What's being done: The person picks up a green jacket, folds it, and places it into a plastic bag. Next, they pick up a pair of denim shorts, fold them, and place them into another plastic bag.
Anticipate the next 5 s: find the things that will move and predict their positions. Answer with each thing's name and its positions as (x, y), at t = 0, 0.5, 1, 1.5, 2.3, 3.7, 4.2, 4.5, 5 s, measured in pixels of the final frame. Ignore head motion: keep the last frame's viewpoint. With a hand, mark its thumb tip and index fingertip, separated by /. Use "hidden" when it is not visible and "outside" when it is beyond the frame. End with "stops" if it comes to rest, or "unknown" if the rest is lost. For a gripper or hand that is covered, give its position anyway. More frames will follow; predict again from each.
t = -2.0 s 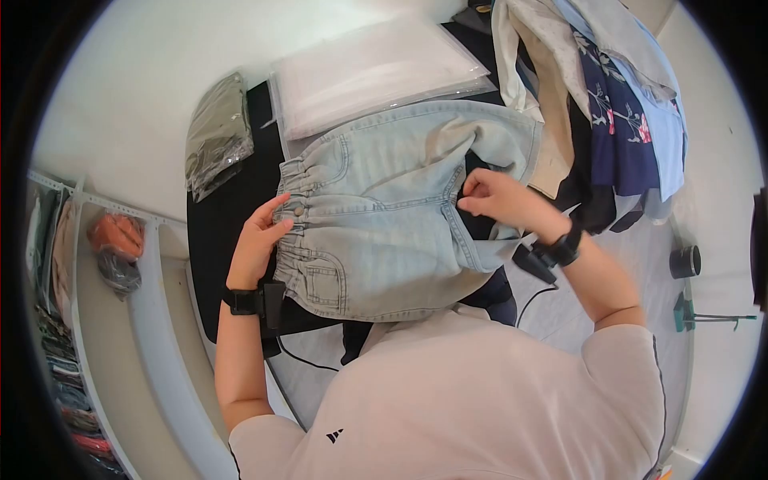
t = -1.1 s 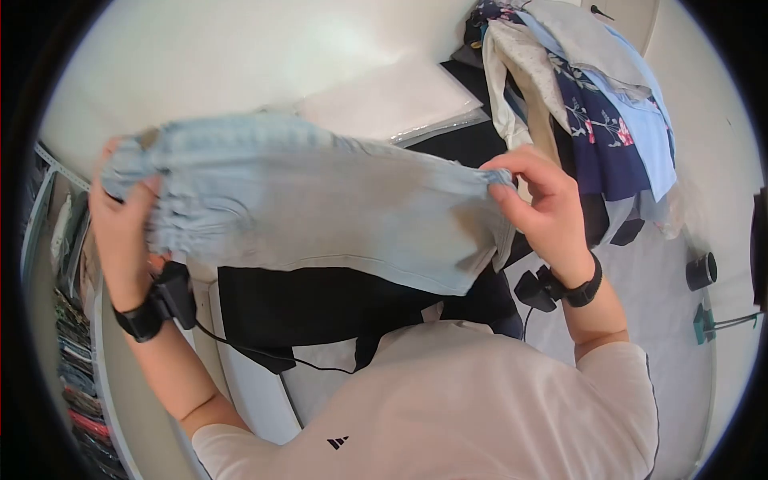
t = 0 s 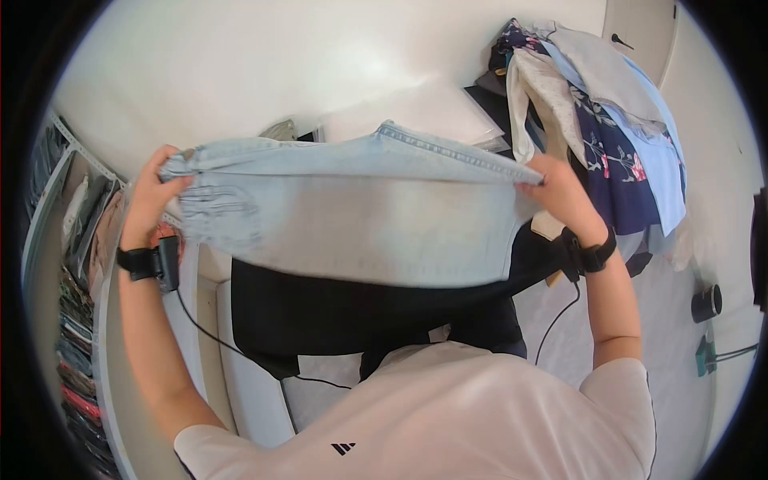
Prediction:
light blue denim shorts: (360, 210) (393, 245) (391, 243) (396, 246) (396, 243) (400, 242) (378, 244) (363, 250) (359, 255)
left hand: (182, 182)/(182, 159) (272, 306)/(274, 286) (413, 305)/(410, 291) (378, 311)/(389, 277) (383, 310)/(388, 285) (399, 290)/(395, 275) (413, 317)/(413, 304) (405, 319)/(404, 305) (343, 298)/(343, 301)
right hand: (526, 186)/(525, 177) (529, 259)/(513, 246) (456, 276)/(454, 269) (484, 284)/(469, 256) (492, 280)/(476, 262) (518, 229)/(510, 223) (449, 233)/(444, 191) (392, 282)/(383, 246) (411, 298)/(393, 275)

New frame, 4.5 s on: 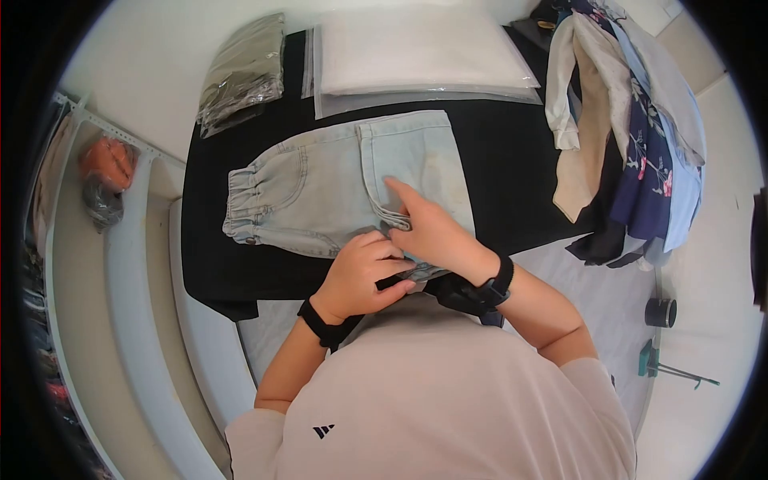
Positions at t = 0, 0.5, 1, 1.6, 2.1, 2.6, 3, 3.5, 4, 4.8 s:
light blue denim shorts: (364, 186) (359, 194) (351, 193) (351, 192) (408, 190) (403, 221) (387, 221) (387, 212) (399, 198) (406, 196)
left hand: (408, 285)/(409, 267) (332, 252)/(332, 256) (241, 229)/(210, 235) (244, 203)/(241, 195) (424, 225)/(428, 190) (406, 229)/(406, 213) (383, 186)/(381, 172) (364, 198)/(356, 171) (371, 259)/(375, 211) (387, 273)/(400, 234)
right hand: (396, 234)/(388, 184) (421, 261)/(404, 229) (391, 262)/(378, 224) (392, 258)/(383, 210) (474, 150)/(438, 168) (317, 125)/(320, 131) (276, 149)/(277, 146) (292, 137)/(294, 142) (436, 154)/(431, 152) (440, 178)/(446, 172)

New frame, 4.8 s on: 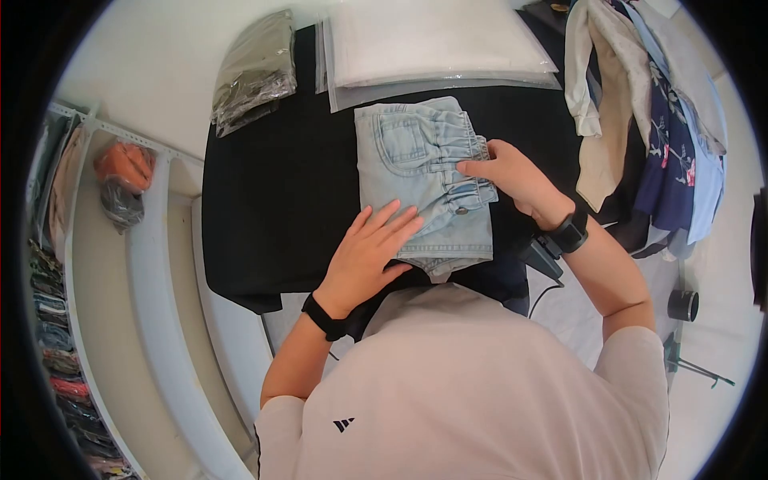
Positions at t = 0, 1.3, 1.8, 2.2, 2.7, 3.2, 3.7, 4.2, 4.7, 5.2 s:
light blue denim shorts: (426, 186) (569, 192) (650, 228) (637, 227) (605, 221) (523, 219) (514, 162) (500, 160) (475, 154) (430, 118)
clear plastic bag: hidden (458, 46) (473, 112) (481, 132) (466, 134) (453, 128) (433, 110) (432, 130) (419, 128) (418, 113)
left hand: (408, 264)/(421, 225) (365, 90)/(359, 91) (439, 183)/(440, 146) (454, 234)/(467, 201) (439, 208)/(456, 179) (433, 187)/(451, 139) (430, 194)/(447, 144) (440, 214)/(455, 181) (512, 239)/(489, 210) (506, 238)/(486, 185)
right hand: (460, 167)/(466, 161) (594, 200)/(587, 198) (682, 258)/(677, 248) (669, 254)/(665, 245) (644, 248)/(634, 240) (556, 230)/(537, 219) (549, 161)/(533, 158) (531, 169)/(516, 163) (507, 165)/(486, 158) (458, 127)/(442, 125)

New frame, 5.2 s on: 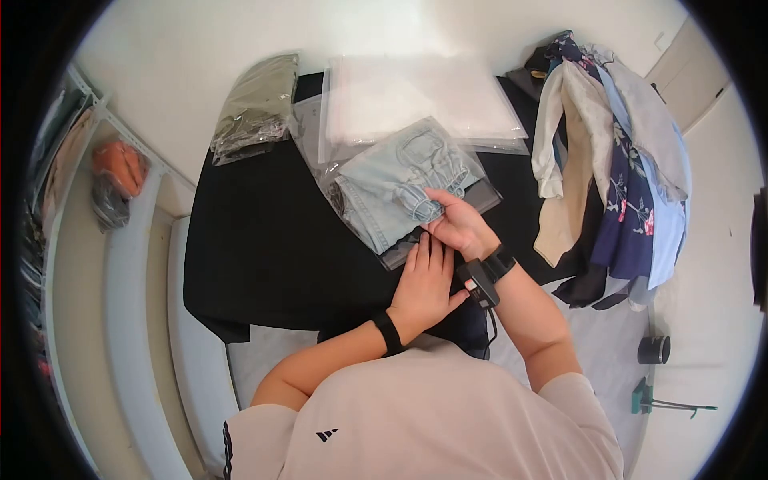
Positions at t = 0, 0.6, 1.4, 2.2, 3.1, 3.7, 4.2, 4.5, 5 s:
light blue denim shorts: (402, 180) (390, 156) (380, 127) (390, 132) (403, 134) (397, 152) (406, 201) stops
clear plastic bag: (394, 174) (403, 187) (406, 183) (405, 194) (413, 193) (405, 224) (407, 259) (410, 256) (408, 210)
left hand: (463, 290)/(447, 241) (437, 302)/(427, 275) (432, 302)/(432, 276) (304, 233)/(302, 229) (332, 166)/(330, 179) (326, 177)/(314, 188) (317, 289)/(335, 260) (323, 278)/(334, 270) (319, 224)/(322, 247)
right hand: (427, 189)/(413, 186) (407, 165)/(393, 161) (391, 134)/(386, 135) (490, 199)/(486, 215) (467, 151)/(470, 160) (486, 177)/(480, 151) (490, 274)/(484, 248) (492, 263)/(485, 254) (499, 225)/(487, 246)

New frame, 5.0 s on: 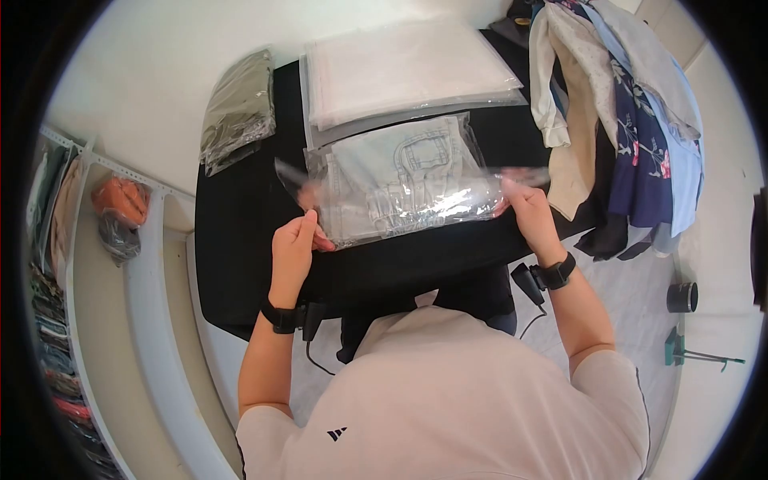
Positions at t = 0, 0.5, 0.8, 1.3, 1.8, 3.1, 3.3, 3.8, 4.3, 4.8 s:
light blue denim shorts: (400, 178) (397, 178) (397, 178) (397, 178) (397, 178) (397, 178) (397, 178) (397, 178) (403, 174) (407, 194)
left hand: (315, 213)/(324, 236) (314, 209)/(322, 233) (295, 203)/(295, 207) (397, 212)/(392, 164) (397, 209)/(394, 167) (415, 196)/(406, 152) (411, 187)/(406, 151) (362, 247)/(361, 201) (339, 244)/(342, 201) (300, 192)/(303, 204)
right hand: (505, 183)/(497, 207) (452, 217)/(451, 184) (410, 204)/(411, 174) (423, 205)/(411, 174) (421, 202)/(413, 174) unknown

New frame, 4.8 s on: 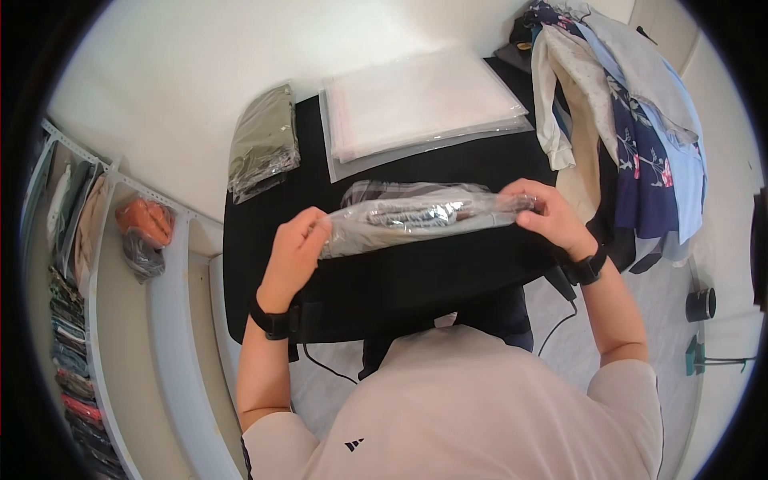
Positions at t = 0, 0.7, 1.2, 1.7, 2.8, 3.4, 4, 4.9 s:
light blue denim shorts: (422, 222) (390, 194) (417, 225) stops
clear plastic bag: (422, 221) (389, 188) (419, 225) (421, 230) (423, 229) (418, 227) stops
left hand: (327, 222)/(329, 232) (326, 233)/(324, 210) (342, 229)/(342, 240) (347, 246)/(340, 252) (347, 245)/(340, 253) (315, 204)/(321, 224) (333, 187)/(334, 191) (327, 182)/(329, 192)
right hand: (512, 223)/(503, 201) (462, 194)/(464, 191) (489, 192)/(488, 211) (500, 179)/(498, 177) (476, 156)/(477, 165) (486, 212)/(493, 217) stops

